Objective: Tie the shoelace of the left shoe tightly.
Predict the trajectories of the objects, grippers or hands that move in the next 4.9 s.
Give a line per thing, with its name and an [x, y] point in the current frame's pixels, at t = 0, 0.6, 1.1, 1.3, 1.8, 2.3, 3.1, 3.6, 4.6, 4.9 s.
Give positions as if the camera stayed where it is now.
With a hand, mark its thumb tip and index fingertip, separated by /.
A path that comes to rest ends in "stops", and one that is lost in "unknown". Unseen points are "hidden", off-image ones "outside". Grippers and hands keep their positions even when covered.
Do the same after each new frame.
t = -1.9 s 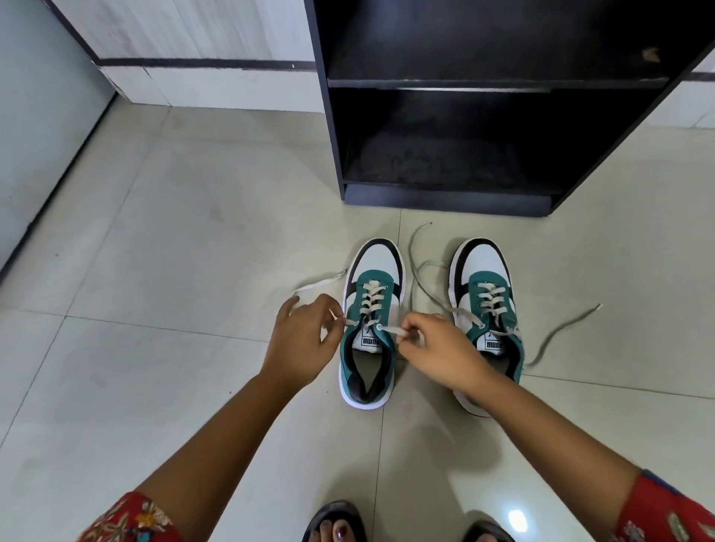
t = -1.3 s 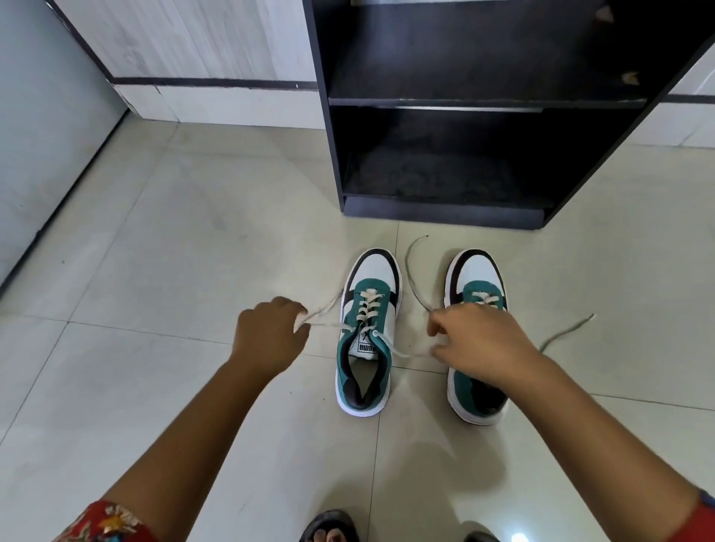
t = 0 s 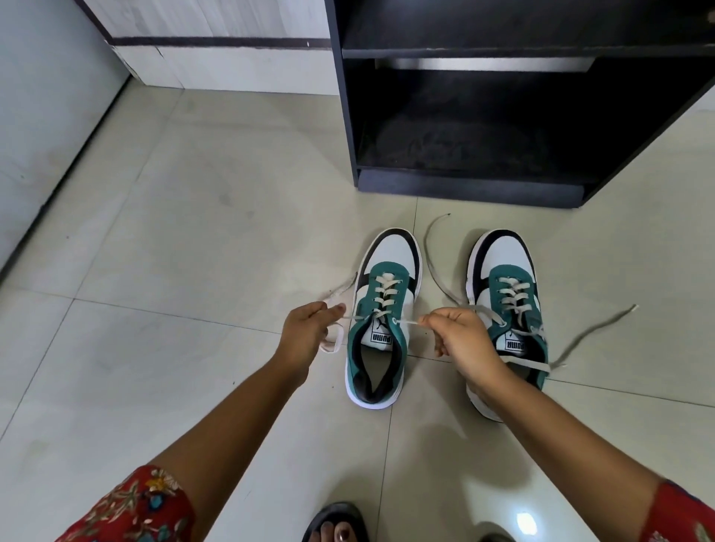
left hand: [343, 308]/[322, 324] [338, 317]/[330, 308] [364, 310]/[377, 314] [355, 306]/[372, 308] [379, 298]/[382, 324] [363, 279]/[361, 287] [322, 257]/[301, 292] [342, 315]/[352, 303] [358, 319]/[364, 308] [362, 320]/[362, 321]
right hand: [422, 317]/[430, 342] [418, 316]/[419, 317] [404, 311]/[397, 314] [415, 316]/[409, 316] [386, 277]/[384, 307] [386, 296]/[389, 307] [472, 251]/[452, 250] [410, 326]/[412, 312] [389, 330]/[392, 307] [396, 325]/[399, 331]

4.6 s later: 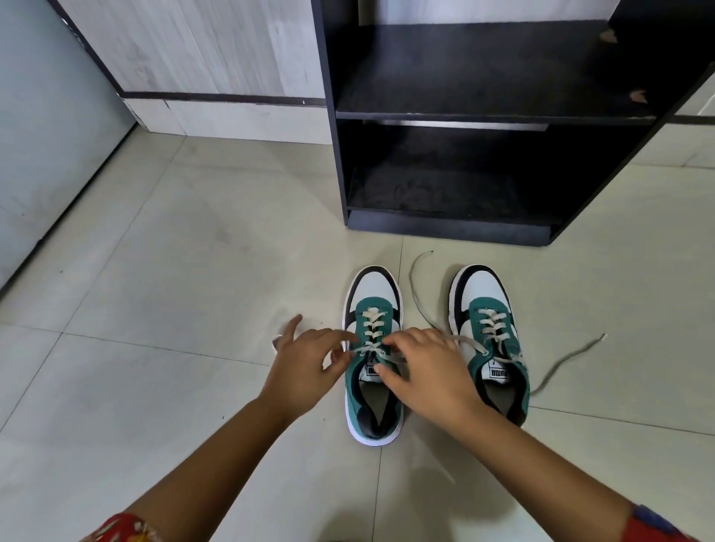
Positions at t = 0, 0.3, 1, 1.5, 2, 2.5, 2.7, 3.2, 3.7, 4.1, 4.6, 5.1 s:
left hand: [349, 348]/[355, 338] [353, 349]/[354, 351] [348, 353]/[349, 351] [346, 322]/[353, 336] [334, 312]/[356, 317] [372, 325]/[360, 294] [369, 326]/[375, 327] [365, 329]/[370, 336] [372, 336]/[371, 328] [369, 333]/[371, 340] [364, 329]/[374, 338] [333, 344]/[344, 351]
right hand: [379, 358]/[381, 337] [386, 353]/[388, 360] [392, 361]/[396, 369] [405, 320]/[400, 338] [397, 322]/[372, 318] [385, 330]/[388, 324] [380, 330]/[378, 326] [379, 329]/[377, 331] [384, 329]/[378, 335] [389, 318]/[384, 323] [383, 346]/[385, 349] [425, 339]/[418, 345]

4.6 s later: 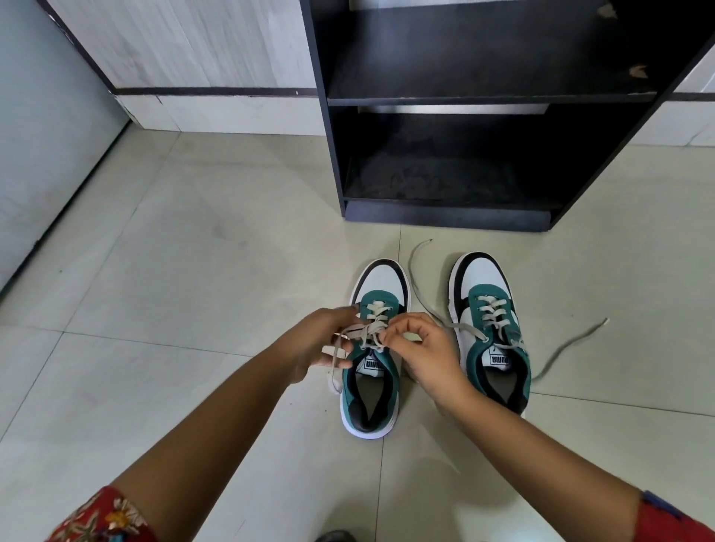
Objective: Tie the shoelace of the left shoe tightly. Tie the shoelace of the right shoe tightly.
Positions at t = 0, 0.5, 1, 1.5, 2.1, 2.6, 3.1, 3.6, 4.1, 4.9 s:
teal, white and black sneaker with laces: [374, 348] [374, 347] [376, 347] [375, 347] [363, 335] [361, 329] stops
left hand: [362, 319]/[373, 328] [331, 335]/[343, 342] [350, 313]/[337, 344] [348, 316]/[334, 345] [328, 306]/[336, 321] [431, 321]/[440, 306] [477, 332]/[476, 327] [479, 327]/[473, 324] [435, 323]/[433, 331] [467, 332]/[472, 330]
right hand: [381, 336]/[384, 338] [423, 327]/[416, 333] [397, 322]/[403, 331] [398, 334]/[407, 342] [361, 358]/[384, 322] [511, 329]/[500, 328] [529, 354]/[522, 338] [523, 346]/[523, 340] [553, 357]/[576, 379] [529, 352]/[517, 350]

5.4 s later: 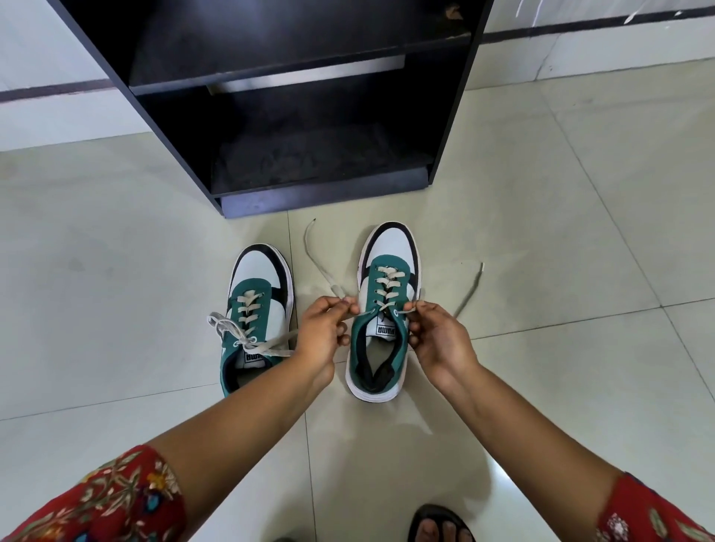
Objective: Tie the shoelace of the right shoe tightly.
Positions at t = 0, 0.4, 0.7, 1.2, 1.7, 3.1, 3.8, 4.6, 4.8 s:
left hand: [349, 303]/[354, 303] [372, 289]/[389, 282] [374, 280]/[372, 290] [369, 296]/[358, 316] [375, 289]/[369, 302] [358, 312]/[358, 313] [357, 315]/[354, 321] [355, 298]/[378, 310] [352, 303]/[350, 316]
right hand: [416, 308]/[413, 305] [390, 281]/[377, 293] [386, 298]/[387, 308] [382, 319]/[371, 291] [367, 313]/[366, 305] [412, 323]/[428, 332] [406, 317]/[409, 326] [410, 291]/[398, 310] [413, 290]/[420, 310]

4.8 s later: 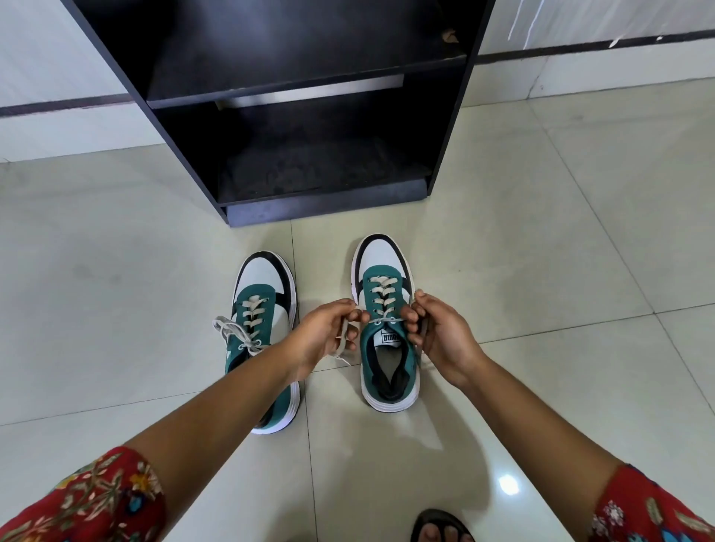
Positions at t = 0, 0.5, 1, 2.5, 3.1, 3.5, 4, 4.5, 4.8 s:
left hand: [355, 305]/[354, 317] [357, 292]/[385, 292] [374, 297]/[380, 278] [383, 296]/[369, 293] [362, 291]/[363, 297] [342, 292]/[341, 300] [359, 304]/[350, 308] [358, 304]/[348, 303] [349, 310]/[346, 310]
right hand: [414, 292]/[421, 312] [405, 288]/[383, 295] [387, 304]/[389, 295] [399, 290]/[399, 297] [415, 304]/[405, 315] [433, 301]/[443, 318] [433, 304]/[446, 321] [439, 314]/[453, 327] [443, 311]/[438, 330]

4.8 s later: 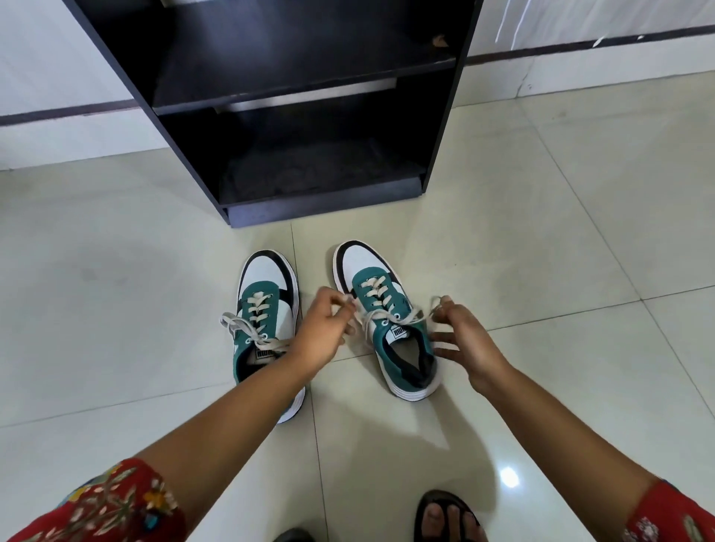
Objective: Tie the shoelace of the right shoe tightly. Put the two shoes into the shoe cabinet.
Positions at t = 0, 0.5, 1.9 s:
teal, white and black sneaker with laces: [267, 334] [266, 336] outside
teal, white and black sneaker with laces: [387, 320] [383, 318] outside
left hand: [351, 302]/[348, 302] [297, 412]/[272, 373] unknown
right hand: [440, 300]/[436, 319] [401, 385]/[395, 354] outside

